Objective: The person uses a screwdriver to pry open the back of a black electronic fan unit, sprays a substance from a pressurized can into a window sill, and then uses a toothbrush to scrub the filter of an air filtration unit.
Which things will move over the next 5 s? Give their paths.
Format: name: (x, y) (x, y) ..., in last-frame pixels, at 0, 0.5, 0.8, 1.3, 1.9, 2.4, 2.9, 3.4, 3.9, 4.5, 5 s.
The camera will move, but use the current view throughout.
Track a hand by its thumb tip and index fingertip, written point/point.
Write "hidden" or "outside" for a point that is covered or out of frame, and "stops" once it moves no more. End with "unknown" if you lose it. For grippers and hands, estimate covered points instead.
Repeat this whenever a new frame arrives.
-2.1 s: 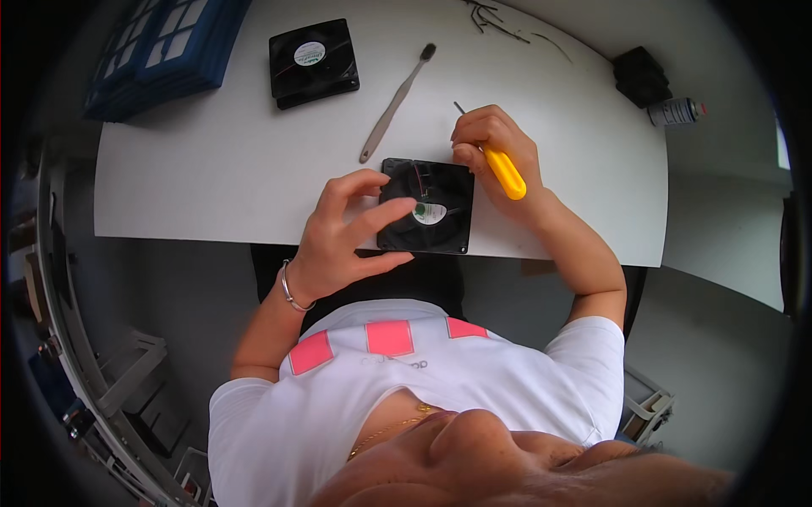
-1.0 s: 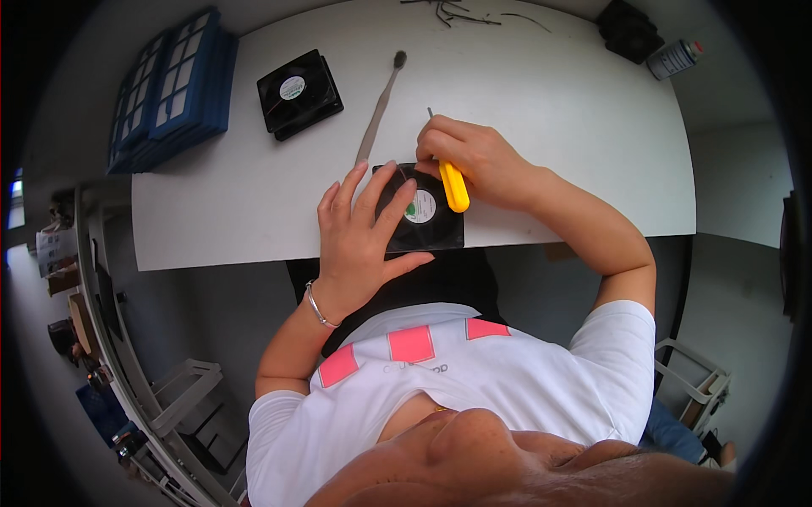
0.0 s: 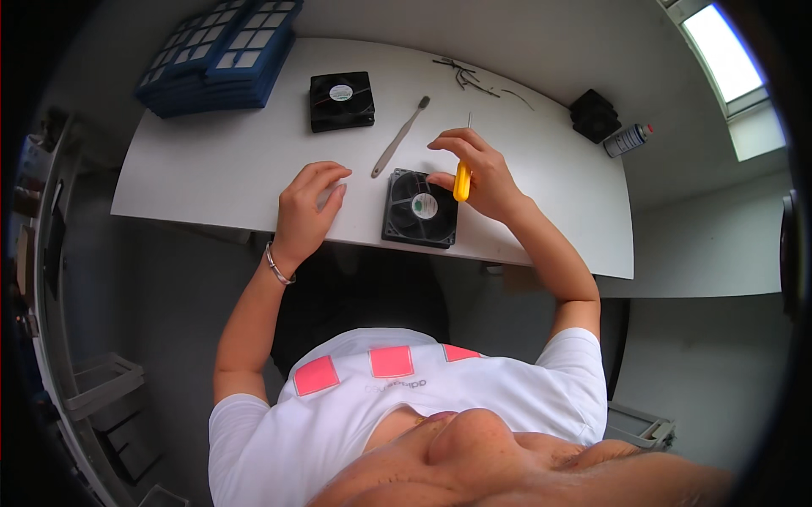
black square cooling fan: (421, 208) (412, 204) (388, 198) (377, 194) (403, 178) (591, 146) (594, 128) stops
black square cooling fan: (341, 100) (341, 100) (341, 100) (341, 100) (341, 100) (341, 100) (341, 100) (331, 110) (374, 214) (384, 207) (387, 200)
yellow-handled screwdriver: (463, 170) (417, 197) (414, 193) (430, 177) (460, 178) (610, 158) (594, 142) (408, 187) (382, 146) (439, 202) (444, 202)
left hand: (341, 188)/(346, 173) (348, 189)/(351, 180) (355, 193)/(356, 152) (357, 209)/(364, 160) (361, 200)/(356, 169) (350, 211)/(353, 193) (348, 205)/(351, 172) (331, 143)/(316, 85) (360, 258)/(367, 178) (366, 242)/(369, 194) (359, 239)/(357, 160)
right hand: (430, 175)/(434, 144) (401, 233)/(402, 161) (385, 227)/(391, 143) (414, 198)/(362, 143) (427, 187)/(429, 146) (603, 149)/(609, 132) (584, 125)/(590, 113) (402, 183)/(377, 167) (369, 139)/(357, 129) (423, 255)/(401, 171) (417, 239)/(428, 187)

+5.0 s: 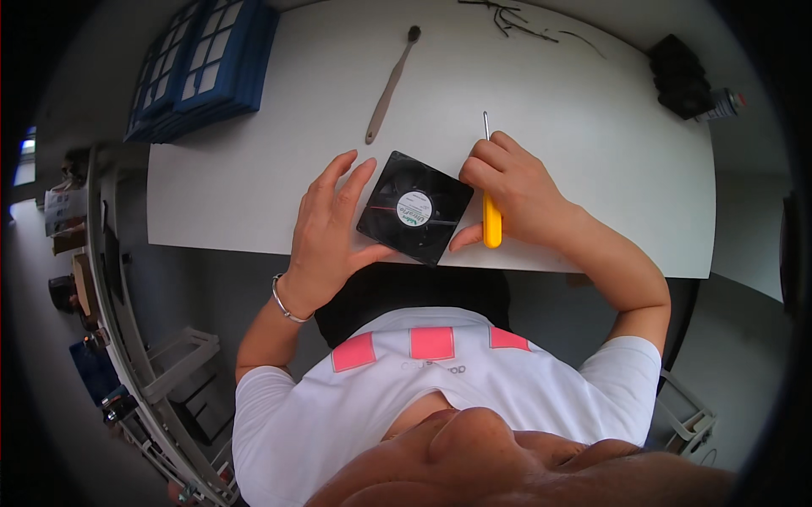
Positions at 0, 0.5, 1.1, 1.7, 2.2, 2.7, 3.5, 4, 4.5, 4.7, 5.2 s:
black square cooling fan: (415, 208) (427, 208) (432, 211) (423, 218) (421, 216) (417, 215) stops
yellow-handled screwdriver: (491, 199) (494, 192) (493, 194) (491, 211) (488, 212) (486, 210) (489, 220) stops
left hand: (391, 246)/(371, 163) (417, 247)/(406, 160) (421, 220)/(419, 193) (413, 223)/(408, 199) (415, 219)/(414, 195) (410, 204)/(419, 181) (405, 202)/(413, 182) (401, 216)/(406, 204) (396, 221)/(402, 197) (400, 214)/(405, 197) (405, 207)/(405, 196)
right hand: (458, 246)/(469, 181) (461, 247)/(452, 160) (466, 248)/(467, 170) (465, 242)/(473, 195) (457, 243)/(472, 196) (458, 233)/(469, 196) (461, 232)/(455, 208) (460, 235)/(459, 214) (459, 235)/(460, 214) unknown

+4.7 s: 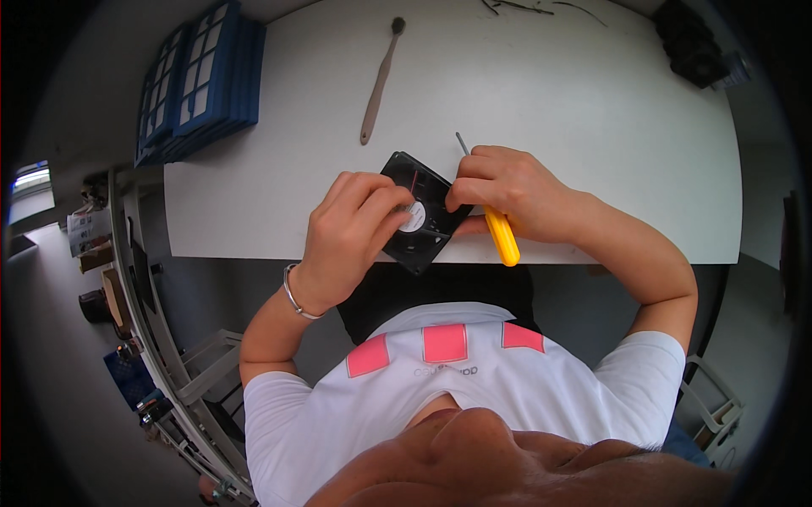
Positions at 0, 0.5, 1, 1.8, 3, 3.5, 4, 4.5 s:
left hand: (401, 212)/(402, 196) (406, 205)/(403, 194) (394, 212)/(397, 194) (403, 207)/(412, 195) (404, 215)/(420, 196) (412, 205)/(418, 195) (409, 208)/(408, 200) (402, 219)/(405, 211)

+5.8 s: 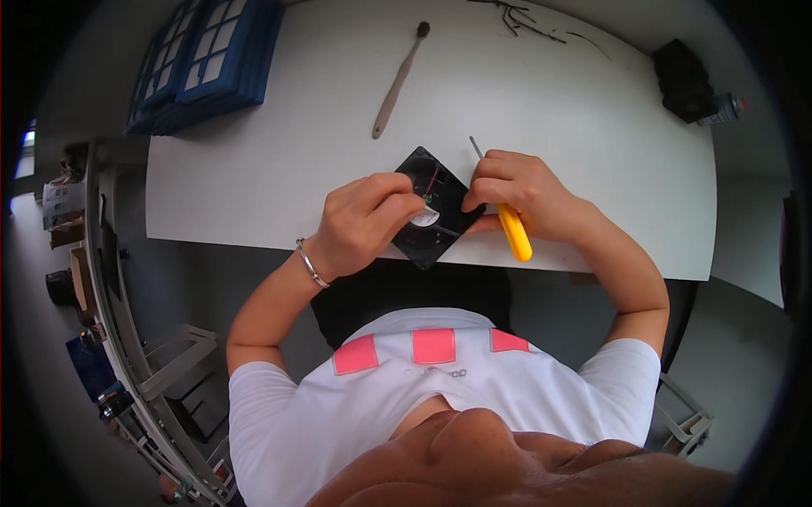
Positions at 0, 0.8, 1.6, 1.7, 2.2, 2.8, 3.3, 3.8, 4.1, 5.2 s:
black square cooling fan: (425, 208) (438, 206) (444, 205) stops
yellow-handled screwdriver: (506, 215) (561, 173) (514, 231) (519, 229) (516, 240) (536, 193) (503, 199) (448, 115) (462, 103) (543, 160)
left hand: (411, 205)/(413, 201) (427, 254)/(428, 207) (431, 253)/(435, 208) (431, 253)/(435, 208) (433, 255)/(439, 205) (435, 258)/(440, 210) (437, 255)/(443, 207) (435, 258)/(442, 209) stops
right hand: (474, 230)/(476, 209) (576, 172)/(524, 164) (475, 207)/(477, 207) (476, 204)/(480, 210) (478, 202)/(479, 212) (482, 171)/(492, 193) (451, 177)/(478, 192) (415, 135)/(454, 157) (420, 126)/(457, 153) (514, 154)/(505, 169)

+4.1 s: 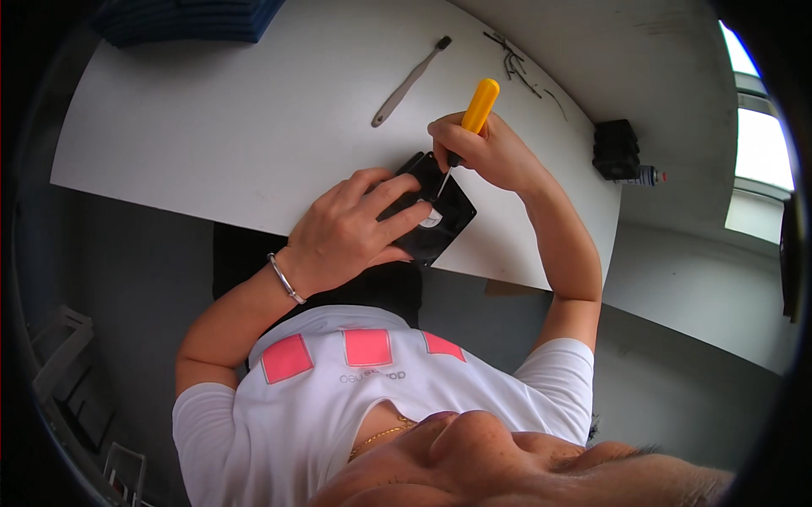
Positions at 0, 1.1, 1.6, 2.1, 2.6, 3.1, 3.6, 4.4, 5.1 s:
black square cooling fan: (425, 210) (422, 212) (412, 214) (406, 212) (404, 210) (404, 203) (412, 203) (418, 207) (410, 214)
yellow-handled screwdriver: (472, 124) (520, 190) (513, 208) (514, 199) (501, 202) (503, 193) (500, 189) (472, 200) (458, 207)
left hand: (395, 255)/(422, 210) (393, 259)/(419, 212) (388, 260)/(410, 216) (390, 258)/(403, 213) (386, 255)/(399, 212) (376, 240)/(393, 202) (391, 199)/(412, 178) (396, 198)/(407, 193) (373, 230)/(402, 220)
right hand: (429, 130)/(446, 164) (501, 179)/(481, 188) (486, 204)/(473, 212) (489, 188)/(471, 203) (473, 198)/(459, 206) (480, 184)/(458, 197) (470, 183)/(456, 167) (443, 248)/(441, 180) (431, 255)/(431, 191)

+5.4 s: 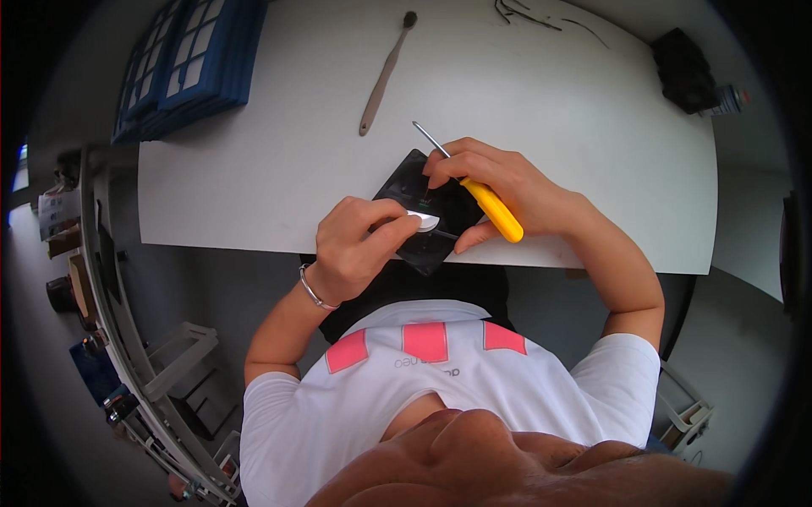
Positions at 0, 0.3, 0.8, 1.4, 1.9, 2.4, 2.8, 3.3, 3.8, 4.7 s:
yellow-handled screwdriver: (480, 194) (479, 198) (478, 199) (475, 196) (480, 191) (479, 191) (481, 188) (478, 186) (500, 155) (442, 99)
left hand: (399, 233)/(411, 219) (398, 234)/(411, 227) (400, 233)/(411, 233) (413, 283)/(413, 253) (423, 277)/(420, 227) (434, 275)/(420, 200) (436, 296)/(430, 224) (421, 279)/(409, 207) (438, 188)/(475, 141) (428, 107)/(454, 100)
right hand: (459, 250)/(437, 183) (459, 257)/(437, 190) (459, 259)/(439, 196) (461, 258)/(437, 195) (463, 250)/(436, 188) (464, 252)/(437, 185) (465, 249)/(437, 183) (463, 247)/(437, 182) (460, 154)/(462, 110) (456, 263)/(422, 231)

